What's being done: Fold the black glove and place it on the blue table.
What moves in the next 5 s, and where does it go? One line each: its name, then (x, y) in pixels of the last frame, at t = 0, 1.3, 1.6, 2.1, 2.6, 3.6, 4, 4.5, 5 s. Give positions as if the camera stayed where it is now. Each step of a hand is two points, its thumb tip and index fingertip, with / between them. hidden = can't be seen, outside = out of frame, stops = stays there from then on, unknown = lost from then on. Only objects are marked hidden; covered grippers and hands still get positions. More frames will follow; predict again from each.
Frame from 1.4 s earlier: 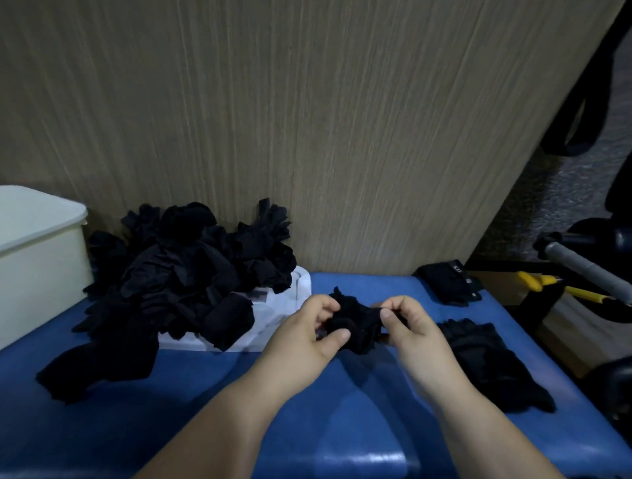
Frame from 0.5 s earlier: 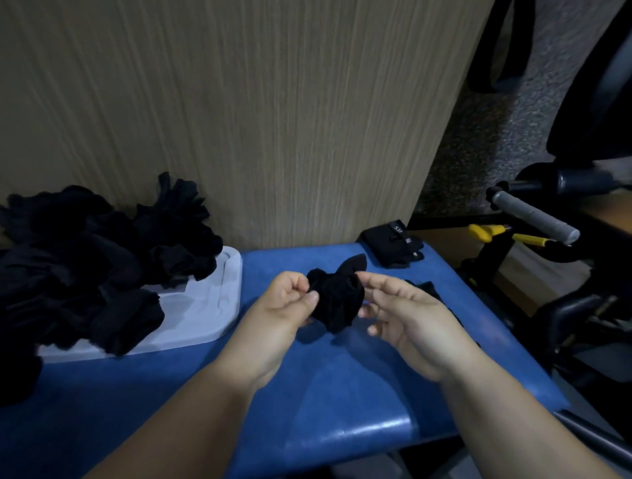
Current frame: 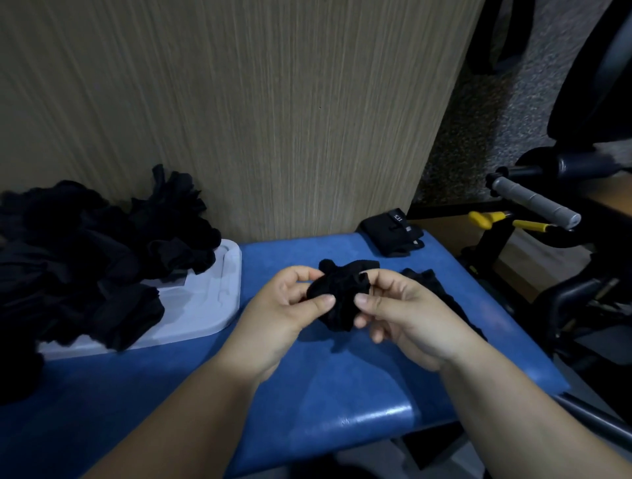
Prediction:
black fingerless glove: (342, 292) (323, 287) (324, 284) (317, 287) (281, 279) (301, 290) (343, 285) (307, 291) (334, 311)
left hand: (333, 298)/(330, 281) (324, 300)/(305, 298) (330, 305)/(312, 306) (307, 268)/(325, 281) (261, 258)/(270, 253) (287, 266)/(311, 274) (314, 287)/(307, 323) (275, 272)/(300, 267) (309, 285)/(341, 285)
right hand: (349, 304)/(341, 289) (341, 292)/(348, 278) (335, 299)/(345, 286) (344, 308)/(339, 295) (351, 285)/(354, 269) (299, 347)/(307, 299) (344, 283)/(346, 275) (331, 305)/(333, 295) (352, 299)/(352, 290)

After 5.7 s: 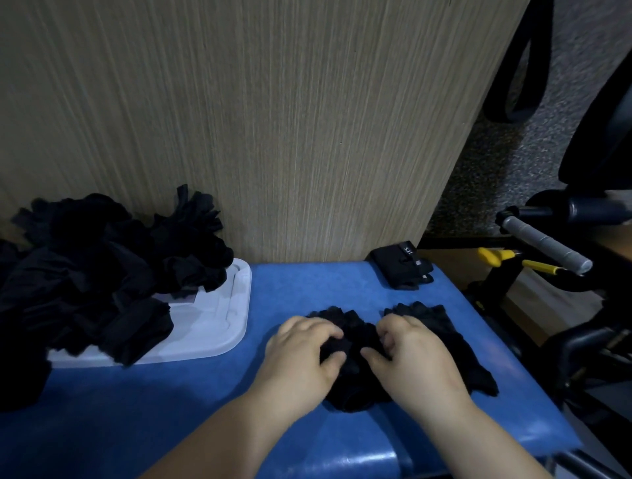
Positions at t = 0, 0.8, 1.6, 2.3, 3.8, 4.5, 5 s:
black fingerless glove: (352, 358) (347, 359) (357, 354) (336, 370) (350, 398) stops
black fingerless glove: (454, 348) (454, 348) (424, 352) (374, 340) (349, 336) (320, 347) (318, 352)
left hand: (345, 342)/(344, 316) (342, 355)/(353, 331) (358, 356)/(368, 330) (331, 320)/(330, 345) (329, 336)/(309, 282) (331, 346)/(342, 315) (314, 351)/(343, 307)
right hand: (360, 346)/(372, 332) (360, 346)/(350, 327) (423, 341)/(445, 354) (398, 312)/(400, 312) (381, 322)/(383, 314) (362, 348)/(351, 319) (398, 352)/(371, 330)

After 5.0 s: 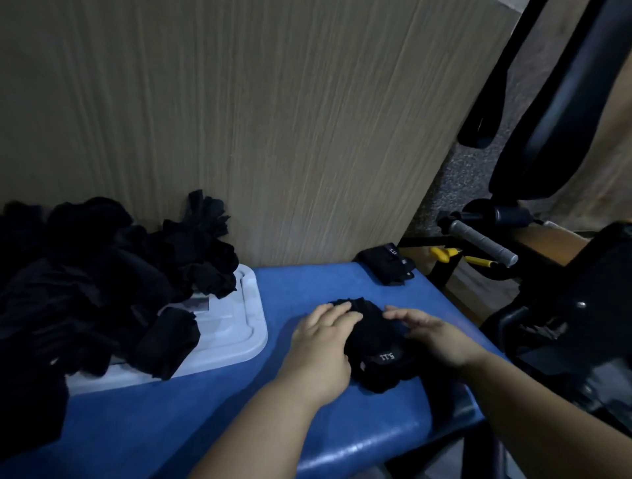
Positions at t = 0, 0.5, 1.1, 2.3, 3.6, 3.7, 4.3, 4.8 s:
black fingerless glove: (375, 342) (365, 333) (355, 315) (338, 327) (356, 263) (354, 263) (356, 263) (350, 263)
left hand: (341, 345)/(363, 303) (346, 344)/(359, 323) (334, 302)/(330, 304) (325, 306)/(314, 284) (350, 262)/(327, 253) (350, 262)/(329, 249) (365, 266)/(362, 252) (365, 271)/(361, 256)
right hand: (404, 339)/(381, 322) (395, 359)/(375, 325) (367, 315)/(366, 305) (346, 317)/(350, 292) (371, 256)/(377, 243) (369, 259)/(374, 248) (380, 258)/(377, 250) (375, 263)/(369, 250)

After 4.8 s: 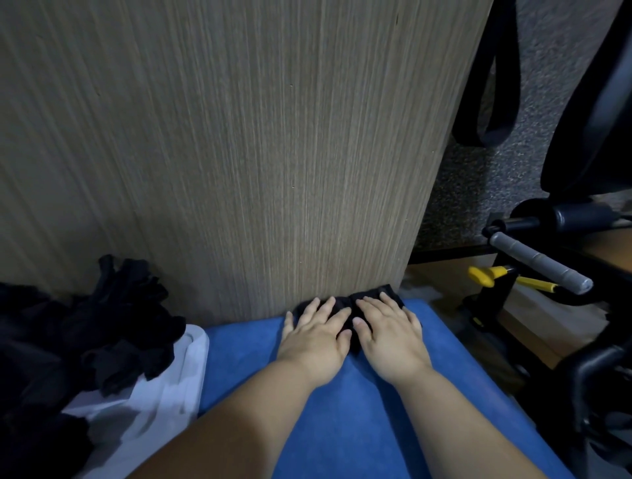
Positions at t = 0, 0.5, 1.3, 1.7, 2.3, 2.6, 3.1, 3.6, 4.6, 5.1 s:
black fingerless glove: (57, 444) (57, 444) (58, 455) (124, 446) (298, 446) (296, 436) (289, 431) (264, 431) (272, 429) (244, 457)
left hand: (348, 325)/(347, 302) (294, 340)/(292, 313) outside (87, 471)/(87, 438) outside/(281, 436) (277, 455)/(268, 422) (259, 449)/(241, 465) (231, 444)/(205, 469) (249, 454)/outside (224, 434)/(203, 391)
right hand: (359, 314)/(357, 294) (355, 312)/(350, 307) (45, 458)/(74, 435) (97, 451)/(110, 437) (290, 446)/(301, 446) outside/(314, 466) (299, 478)/(313, 453) (290, 436)/(308, 453) (304, 426)/(307, 424) outside/(279, 402)

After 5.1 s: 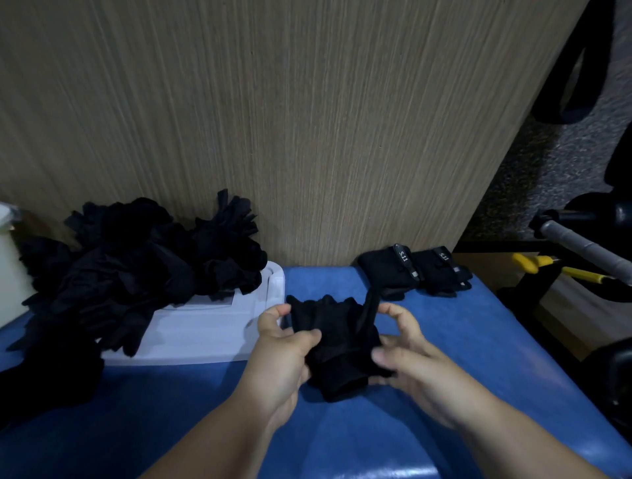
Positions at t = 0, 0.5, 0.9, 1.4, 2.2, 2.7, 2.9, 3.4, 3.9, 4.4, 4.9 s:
black fingerless glove: (336, 344) (365, 364) (356, 362) (366, 363) (445, 365) (443, 355) (442, 354) (426, 336) (482, 349) stops
black fingerless glove: (230, 220) (230, 220) (230, 220) (230, 220) (230, 220) (230, 220) (230, 220) (230, 220) (230, 220) (231, 220) (260, 233)
left hand: (316, 330)/(297, 301) (339, 350)/(334, 307) (353, 359)/(350, 317) (353, 364)/(367, 336) (453, 367)/(452, 332) (470, 368)/(464, 332) (472, 373)/(459, 333) (351, 329)/(339, 300) (220, 290)/(215, 292) (213, 284)/(210, 269) (221, 268)/(225, 266)
right hand: (369, 363)/(362, 311) (371, 356)/(381, 332) (362, 368)/(354, 334) (385, 338)/(387, 341) (464, 334)/(467, 321) (469, 342)/(471, 311) (468, 341)/(471, 310) (424, 325)/(422, 293) (258, 300)/(259, 288) (202, 227)/(230, 254) (251, 237)/(250, 243)

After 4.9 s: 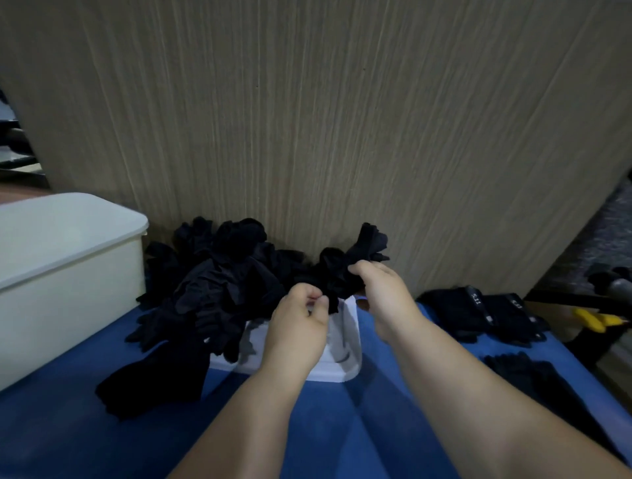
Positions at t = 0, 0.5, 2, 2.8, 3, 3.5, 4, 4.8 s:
black fingerless glove: (352, 262) (458, 354) (485, 367) (420, 349) (439, 361) (448, 370) (480, 384) (471, 392)
left hand: (323, 291)/(323, 289) (452, 369)/(455, 342) (495, 393)/(467, 391) (409, 329)/(412, 327) (424, 340)/(432, 336) (437, 347)/(445, 350) (451, 368)/(461, 381) (452, 366)/(454, 350)
right hand: (350, 266)/(348, 271) (473, 364)/(465, 349) (506, 378)/(501, 365) (488, 369)/(494, 367) (474, 381)/(486, 347) (501, 393)/(477, 371) (506, 386)/(488, 356) (480, 377)/(489, 333)

